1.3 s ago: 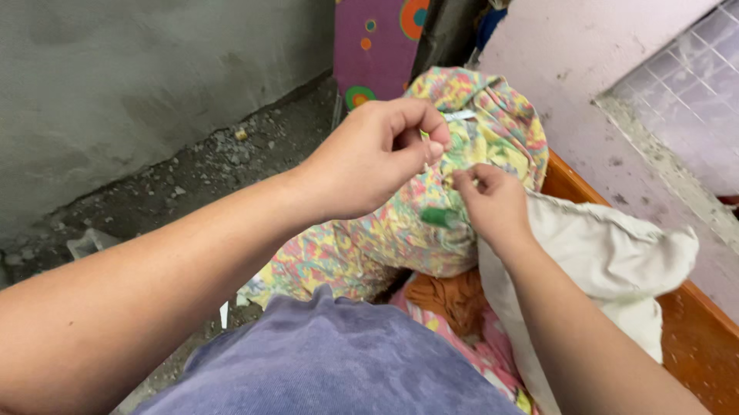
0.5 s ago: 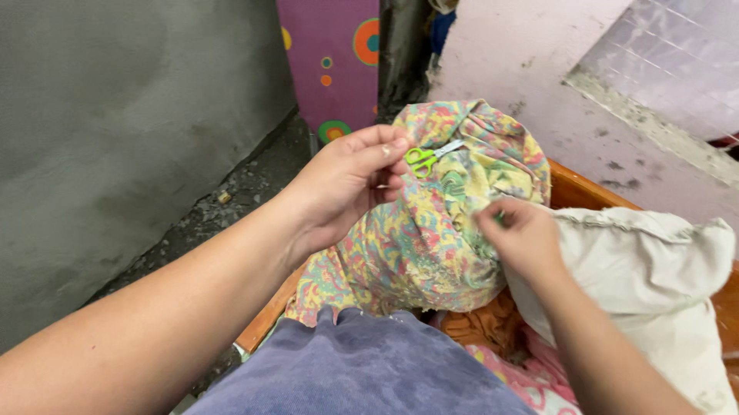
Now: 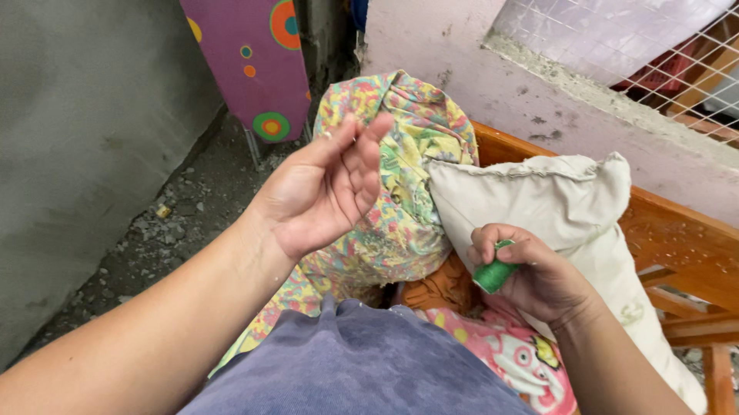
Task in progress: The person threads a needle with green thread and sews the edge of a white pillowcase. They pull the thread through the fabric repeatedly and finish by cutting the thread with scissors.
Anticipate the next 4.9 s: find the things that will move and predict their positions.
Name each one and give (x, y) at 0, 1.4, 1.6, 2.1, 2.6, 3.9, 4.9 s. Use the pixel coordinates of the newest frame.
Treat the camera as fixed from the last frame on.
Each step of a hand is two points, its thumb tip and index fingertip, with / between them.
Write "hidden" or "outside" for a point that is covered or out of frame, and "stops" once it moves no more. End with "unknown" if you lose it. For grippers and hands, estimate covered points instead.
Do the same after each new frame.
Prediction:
green thread spool: (494, 272) (535, 260) (546, 270) (563, 277) (559, 290) (538, 268) (580, 243)
sewing needle: hidden (407, 218) (421, 250) (429, 238) (438, 223) hidden hidden
left hand: (344, 121)/(377, 123) (421, 220)/(423, 223) (427, 257)/(430, 262) (441, 227)/(436, 241) (454, 221)/(455, 224) (465, 267)/(450, 264) (386, 227)/(390, 228)
right hand: (501, 253)/(493, 258) (521, 212)/(511, 216) (511, 223)/(507, 225) (539, 243)/(498, 211) (533, 248)/(500, 207) (531, 243)/(522, 206) (598, 212)/(570, 199)

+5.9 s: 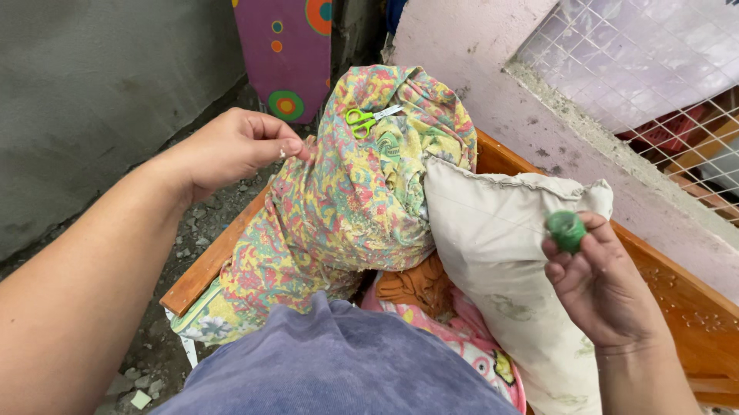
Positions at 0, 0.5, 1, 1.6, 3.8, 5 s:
green thread spool: (566, 231) (580, 244) (601, 249) (619, 250) (566, 253) (478, 209)
left hand: (295, 148)/(305, 157) (184, 95)/(197, 102) (85, 127)/(101, 131) (71, 165)/(82, 157) outside/(5, 12) outside/(303, 19)
right hand: (589, 240)/(582, 222) (608, 241)/(585, 235) (627, 246)/(609, 241) (651, 235)/(631, 247) (530, 224)/(524, 230) (443, 209)/(433, 193)

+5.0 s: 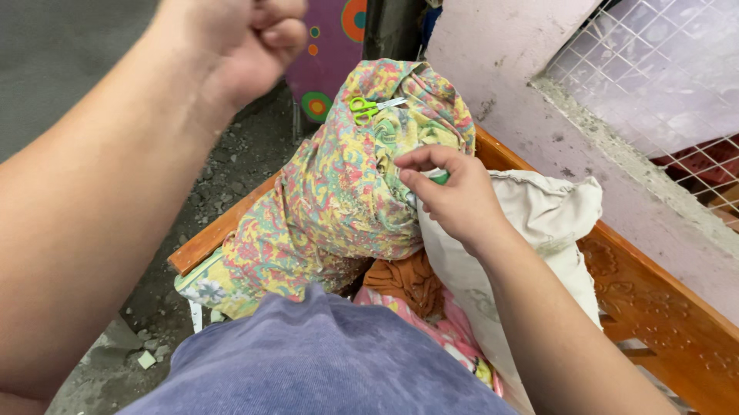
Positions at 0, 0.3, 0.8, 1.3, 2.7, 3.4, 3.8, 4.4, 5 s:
green thread spool: (439, 179) (398, 195) (521, 250) (590, 288) (558, 278) (537, 277) (526, 248) (505, 271) (557, 288)
sewing needle: hidden outside (302, 34) (308, 54) hidden hidden hidden hidden hidden
left hand: outside (400, 9)/(394, 24) (303, 43)/(309, 53) (304, 67)/(304, 73) (456, 258)/(470, 233) (462, 225)/(459, 229) (453, 248)/(447, 249) (446, 235)/(449, 235) (318, 141)/(320, 115)
right hand: (402, 175)/(398, 161) (365, 163)/(366, 141) (489, 207)/(475, 218) (562, 240)/(539, 239) (531, 227)/(526, 230) (502, 283)/(503, 282) (481, 248)/(479, 229) (492, 226)/(488, 228) (564, 238)/(564, 241)

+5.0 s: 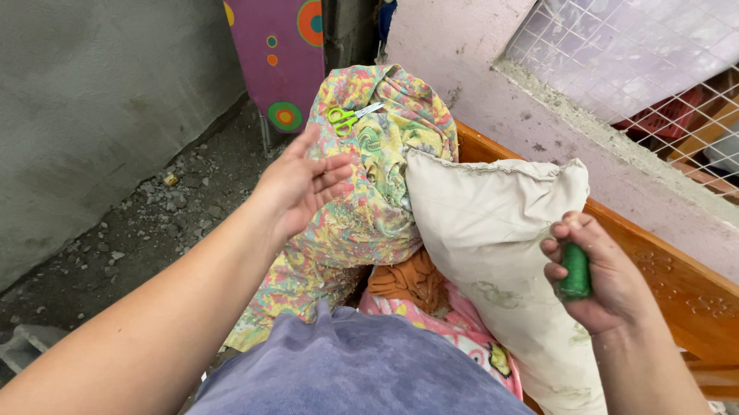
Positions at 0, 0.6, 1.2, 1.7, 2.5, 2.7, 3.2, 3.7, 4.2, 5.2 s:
green thread spool: (574, 271) (598, 293) (614, 305) (602, 335) (556, 266) (526, 258) (518, 269) (528, 298) (536, 310) (555, 264)
sewing needle: hidden (207, 91) (188, 83) (191, 72) (233, 88) (316, 135) hidden hidden hidden hidden
left hand: (316, 160)/(312, 132) (216, 92)/(225, 88) (192, 96)/(196, 96) (192, 84)/(198, 85) (231, 97)/(237, 98) (321, 135)/(330, 138) (449, 219)/(454, 231) (408, 165)/(413, 171) (331, 160)/(329, 166) (282, 169)/(288, 169)
right hand: (573, 222)/(573, 225) (596, 259)/(599, 264) (619, 265)/(617, 269) (563, 310)/(540, 285) (518, 267)/(516, 263) (500, 262)/(492, 250) (491, 248)/(482, 225) (494, 304)/(496, 297) (504, 296)/(508, 291) (523, 258)/(526, 254)

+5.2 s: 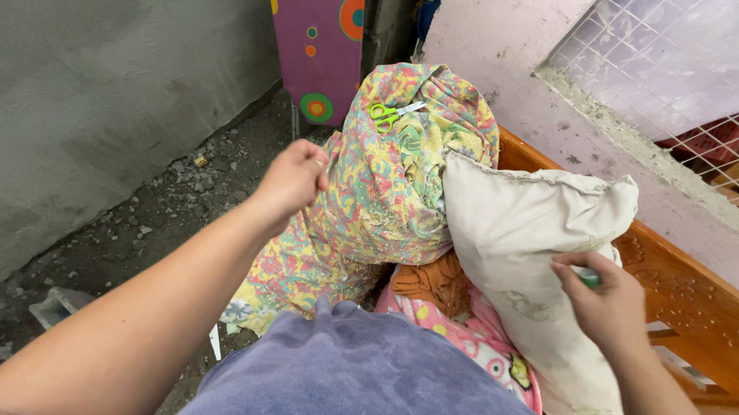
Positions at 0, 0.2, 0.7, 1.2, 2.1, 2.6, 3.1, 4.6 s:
green thread spool: (589, 278) (610, 305) (681, 363) (652, 344) (495, 211) (497, 192) (444, 235) hidden
left hand: (320, 163)/(326, 163) (279, 135)/(288, 131) (208, 106)/(218, 104) (218, 108)/(220, 108) (416, 167)/(422, 184) (458, 203)/(458, 212) (406, 172)/(426, 183) (349, 158)/(377, 116)
right hand: (555, 269)/(558, 265) (583, 298)/(588, 300) (647, 343)/(651, 349) (620, 326)/(618, 328) (459, 218)/(464, 218) (456, 206)/(467, 207) (431, 185)/(422, 187) (392, 151)/(375, 118)

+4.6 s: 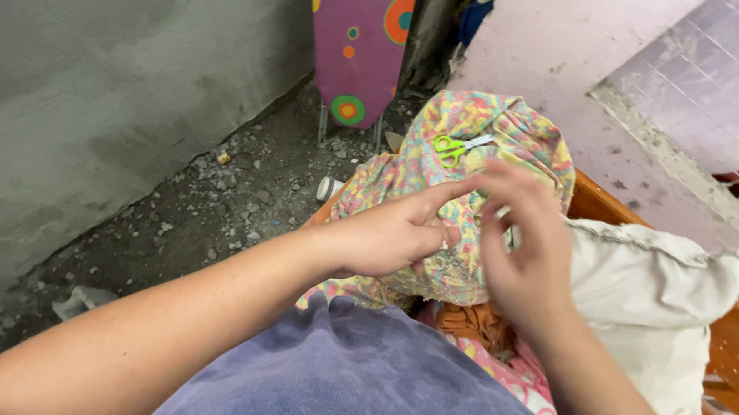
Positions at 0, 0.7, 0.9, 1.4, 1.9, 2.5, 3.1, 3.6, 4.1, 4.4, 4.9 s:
sewing needle: hidden hidden hidden (616, 336) hidden hidden (595, 302) hidden hidden hidden hidden
left hand: (457, 239)/(480, 184) (528, 302)/(524, 211) (575, 364)/(532, 212) (585, 300)/(576, 297) (622, 344)/(610, 345) (600, 338)/(588, 339) (594, 315)/(599, 324) (586, 314)/(581, 298) (600, 321)/(590, 302) (611, 338)/(597, 323) (632, 338)/(628, 318)
right hand: (493, 224)/(481, 190) (522, 314)/(519, 258) (525, 310)/(518, 281) (633, 309)/(612, 309) (612, 333)/(601, 318) (604, 344)/(616, 340) (630, 317)/(620, 273) (602, 323)/(580, 280) (613, 321)/(592, 293) (606, 328)/(582, 315) (659, 298)/(640, 291)

